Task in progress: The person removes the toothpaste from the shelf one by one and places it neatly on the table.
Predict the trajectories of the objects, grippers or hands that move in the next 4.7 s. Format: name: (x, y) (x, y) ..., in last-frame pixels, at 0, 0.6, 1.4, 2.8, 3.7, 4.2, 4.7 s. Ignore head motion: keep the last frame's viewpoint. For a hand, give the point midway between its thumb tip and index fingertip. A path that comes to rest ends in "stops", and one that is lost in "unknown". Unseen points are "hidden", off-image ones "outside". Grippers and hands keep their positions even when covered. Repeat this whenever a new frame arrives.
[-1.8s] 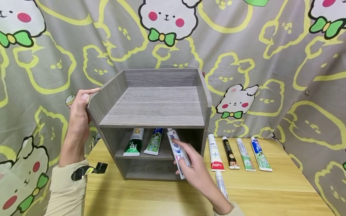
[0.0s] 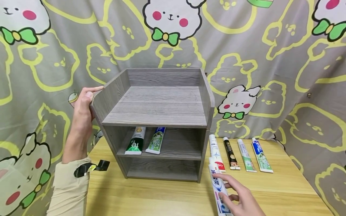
white toothpaste tube with blue lettering: (219, 188) (234, 192) (242, 196) (249, 198) stops
right hand: (215, 186) (231, 187) (240, 193) (235, 182) (196, 169) (173, 152) (161, 137)

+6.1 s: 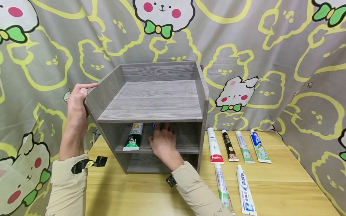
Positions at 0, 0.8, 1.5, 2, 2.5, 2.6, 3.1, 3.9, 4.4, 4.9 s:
blue and green Crest toothpaste tube: (154, 127) (157, 129) (163, 142) (169, 151) (176, 159) (179, 161) (196, 167) (231, 177) (244, 182) (254, 186)
right hand: (154, 129) (154, 129) (161, 137) (169, 141) (175, 157) (178, 159) (196, 168) (230, 172) (243, 175) (253, 178)

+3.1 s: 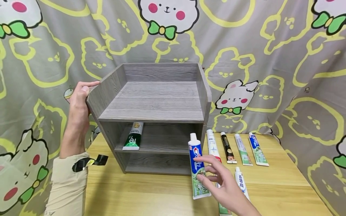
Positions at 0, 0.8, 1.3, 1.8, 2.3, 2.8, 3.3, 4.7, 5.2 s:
blue and green Crest toothpaste tube: (198, 167) (230, 177) (243, 183) (252, 187) (256, 193) (256, 193) (259, 192) stops
right hand: (197, 169) (229, 173) (242, 177) (251, 180) (255, 186) (254, 187) (258, 188) (208, 176) (184, 169)

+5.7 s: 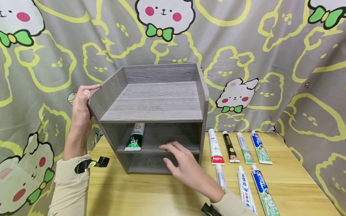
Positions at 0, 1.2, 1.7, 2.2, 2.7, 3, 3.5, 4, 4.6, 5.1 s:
white and dark green toothpaste tube: (136, 137) (135, 136) (133, 136) (133, 137) (134, 135) (136, 135) (141, 137) (145, 143) (153, 153) (163, 161)
right hand: (161, 154) (136, 128) (134, 127) (133, 129) (134, 129) (134, 127) (138, 127) (141, 132) (150, 147) (159, 159)

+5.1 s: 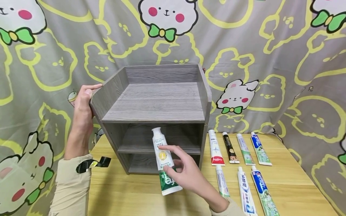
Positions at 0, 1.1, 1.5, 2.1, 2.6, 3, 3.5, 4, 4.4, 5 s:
white and dark green toothpaste tube: (165, 161) (205, 177) (222, 181) (248, 179) (266, 177) (277, 182) (278, 187) stops
right hand: (162, 159) (204, 173) (221, 177) (249, 175) (267, 174) (280, 177) (281, 184) (280, 188) (280, 191) (279, 184)

